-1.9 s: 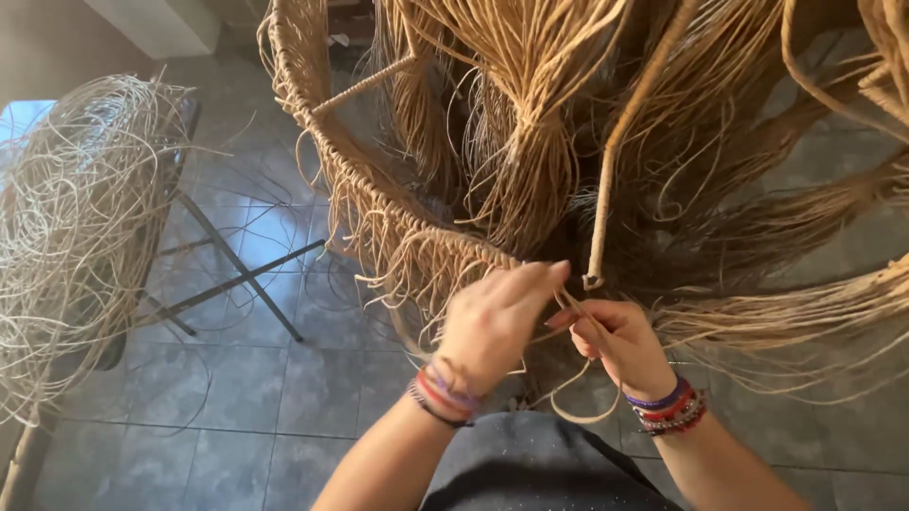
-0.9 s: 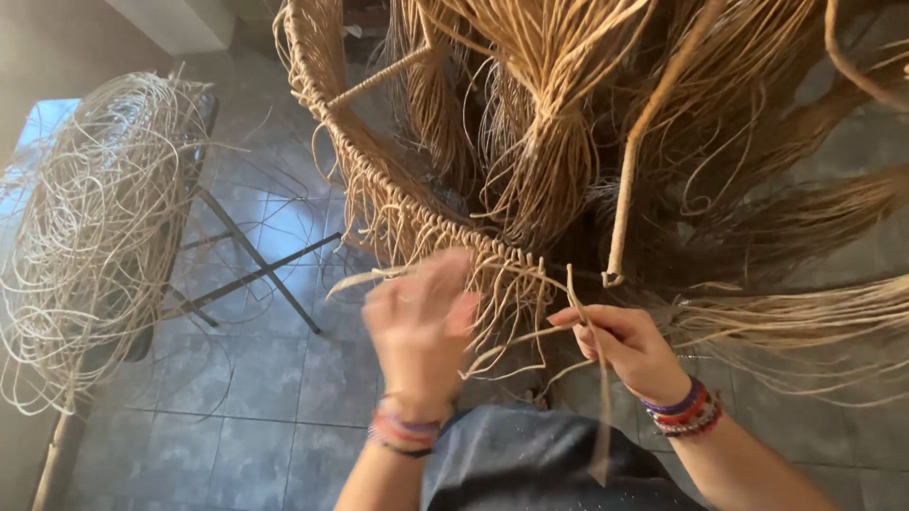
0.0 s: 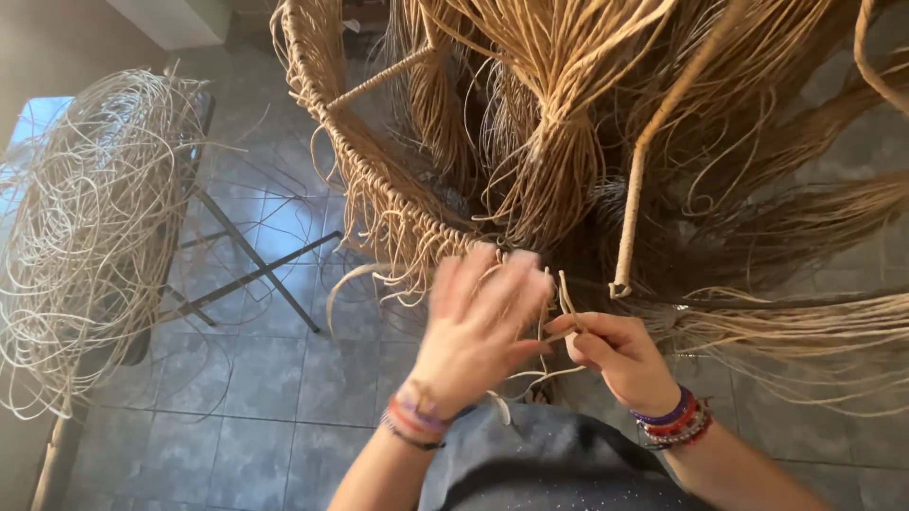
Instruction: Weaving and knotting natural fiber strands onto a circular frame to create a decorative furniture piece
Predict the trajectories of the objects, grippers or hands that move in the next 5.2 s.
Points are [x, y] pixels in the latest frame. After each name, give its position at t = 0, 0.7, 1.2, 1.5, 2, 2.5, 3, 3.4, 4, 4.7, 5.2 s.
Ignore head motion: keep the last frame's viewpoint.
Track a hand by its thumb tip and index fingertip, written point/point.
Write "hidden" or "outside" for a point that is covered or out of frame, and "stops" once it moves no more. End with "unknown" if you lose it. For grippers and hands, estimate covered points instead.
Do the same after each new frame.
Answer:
tan fiber strand: [565, 309] [559, 290] [563, 289] [550, 305] [549, 299] [510, 359] hidden hidden hidden hidden hidden
tan fiber strand: hidden hidden hidden hidden hidden hidden hidden hidden [182, 195] outside [31, 187]
left hand: [545, 333]/[536, 278] [531, 199]/[543, 243] [522, 194]/[557, 222] [525, 332]/[551, 369] [529, 324]/[535, 360] [469, 361]/[517, 349] [219, 347]/[240, 338] [68, 357]/[75, 344] [130, 256]/[174, 253] outside outside
right hand: [575, 336]/[556, 327] [580, 339]/[564, 331] [586, 346]/[566, 341] [559, 372]/[560, 363] [582, 274]/[594, 284] [566, 307]/[563, 266] [257, 408]/[244, 394] [134, 355]/[115, 330] [179, 195]/[169, 209] [114, 202]/[104, 173] [111, 199]/[125, 199]

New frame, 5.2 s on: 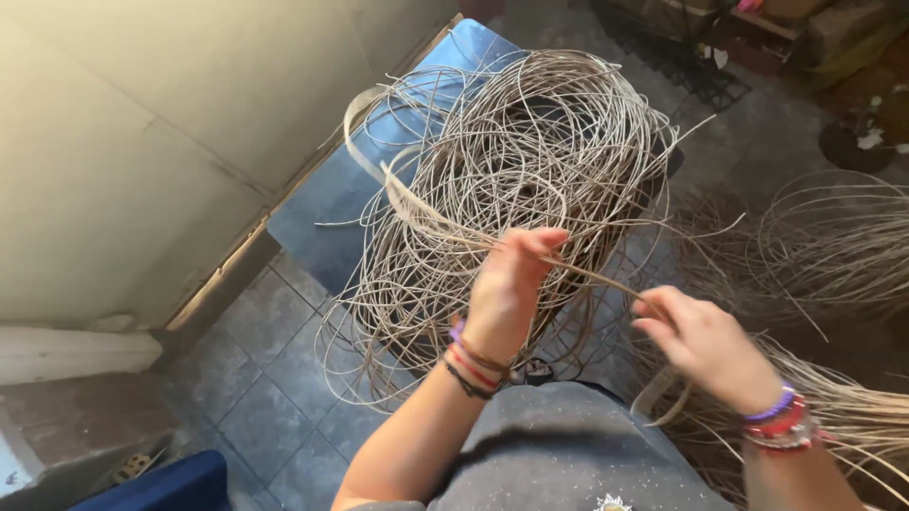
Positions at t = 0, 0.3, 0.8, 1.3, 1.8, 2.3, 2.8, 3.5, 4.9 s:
tan fiber strand: [589, 274] [600, 293] [574, 269] [587, 288] [627, 328] [665, 426] outside outside outside
left hand: [519, 240]/[547, 257] [488, 228]/[514, 241] [500, 234]/[512, 239] [543, 258]/[557, 270] [594, 293]/[607, 314] [634, 358]/[633, 389] outside outside outside
right hand: [637, 322]/[637, 318] [648, 319]/[643, 330] [633, 300]/[616, 321] [637, 311]/[617, 328] [655, 362]/[629, 368] outside outside outside outside

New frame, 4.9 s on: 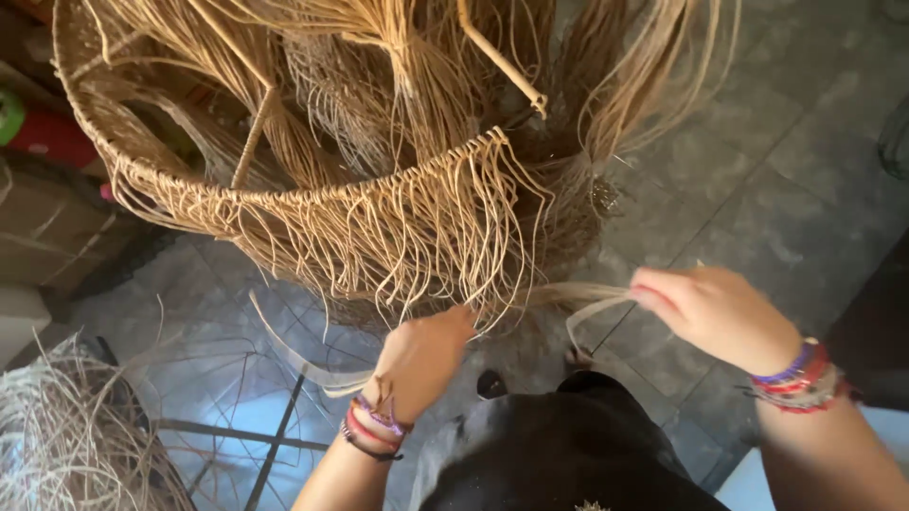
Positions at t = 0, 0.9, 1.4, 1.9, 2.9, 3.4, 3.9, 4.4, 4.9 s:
tan fiber strand: [547, 295] [560, 231] [556, 216] [553, 221] [556, 213] [482, 114] [526, 142] [531, 147] [519, 133]
left hand: [485, 337]/[467, 314] [507, 296]/[508, 289] [521, 250]/[519, 248] [542, 240]/[539, 255] [541, 230]/[545, 240] [561, 182]/[528, 149] [550, 183]/[545, 180] [527, 124]/[519, 129] [511, 114]/[479, 111]
right hand: [634, 304]/[641, 311] [620, 181]/[629, 190] [614, 181]/[594, 196] [579, 199]/[568, 213] [594, 201]/[589, 202] [531, 91]/[524, 81] [550, 145]/[526, 102] [546, 168]/[541, 151] [553, 135]/[531, 139]

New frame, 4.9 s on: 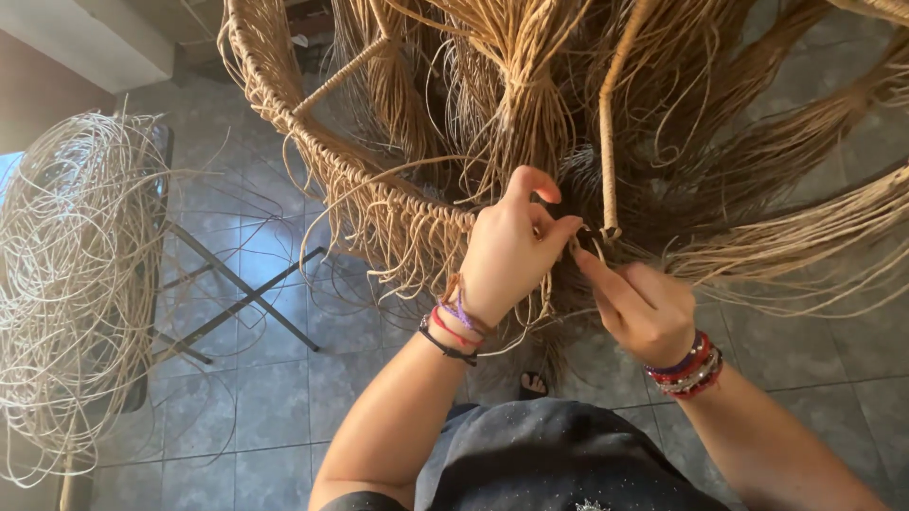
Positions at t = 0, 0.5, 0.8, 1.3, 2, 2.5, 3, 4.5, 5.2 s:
tan fiber strand: [575, 244] [599, 242] [582, 258] [560, 242] [567, 260] [570, 267] [580, 275] [541, 280] [435, 434]
left hand: [579, 223]/[553, 197] [565, 304]/[569, 292] [482, 276]/[481, 273] [480, 258]/[477, 219] [438, 255]/[436, 228] [504, 260]/[505, 222] [572, 311]/[602, 276] [499, 306]/[515, 350] [390, 332]/[409, 326]
right hand: [607, 268]/[584, 255] [598, 288]/[589, 297] [600, 285]/[592, 285] [587, 289]/[560, 298] [589, 285]/[561, 292] [589, 285]/[561, 293] [589, 283]/[564, 289] [566, 261]/[563, 243] [450, 359]/[424, 329]

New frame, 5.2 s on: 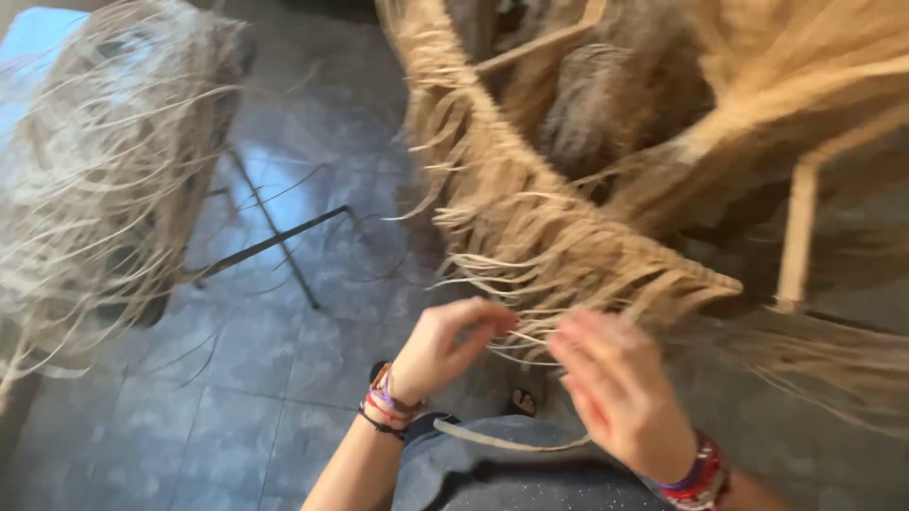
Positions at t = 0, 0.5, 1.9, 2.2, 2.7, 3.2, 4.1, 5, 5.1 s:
tan fiber strand: hidden hidden [64, 124] [91, 144] [100, 93] [103, 111] [124, 127] [259, 238] [271, 224]
left hand: [493, 325]/[513, 325] [148, 297]/[169, 291] outside/[3, 72] outside [113, 130]/[135, 124] [29, 88]/[50, 95] [27, 96]/[40, 103] [179, 175]/[206, 205] [186, 136]/[210, 170]
right hand: [570, 374]/[556, 337] [214, 344]/[180, 316] [92, 127]/[133, 144] [158, 164]/[189, 164] [93, 89]/[89, 110] [150, 93]/[157, 120] [200, 160]/[209, 188] [301, 287]/[294, 298] [322, 309]/[315, 326]

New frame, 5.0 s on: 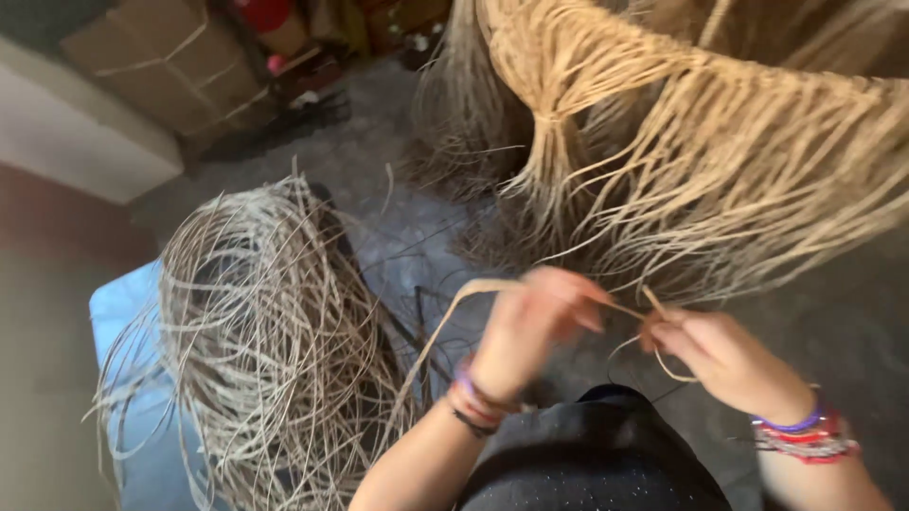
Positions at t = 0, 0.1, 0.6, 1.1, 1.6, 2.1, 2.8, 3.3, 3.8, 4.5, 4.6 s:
tan fiber strand: [618, 307] [613, 289] [712, 314] outside outside outside outside outside outside outside outside
left hand: [569, 287]/[594, 300] [522, 256]/[553, 273] [763, 328]/[775, 350] [886, 308]/[905, 339] outside outside outside outside outside outside/[897, 260] outside
right hand: [656, 329]/[638, 348] [694, 334]/[683, 357] [793, 382]/[762, 393] outside outside outside outside outside outside outside outside

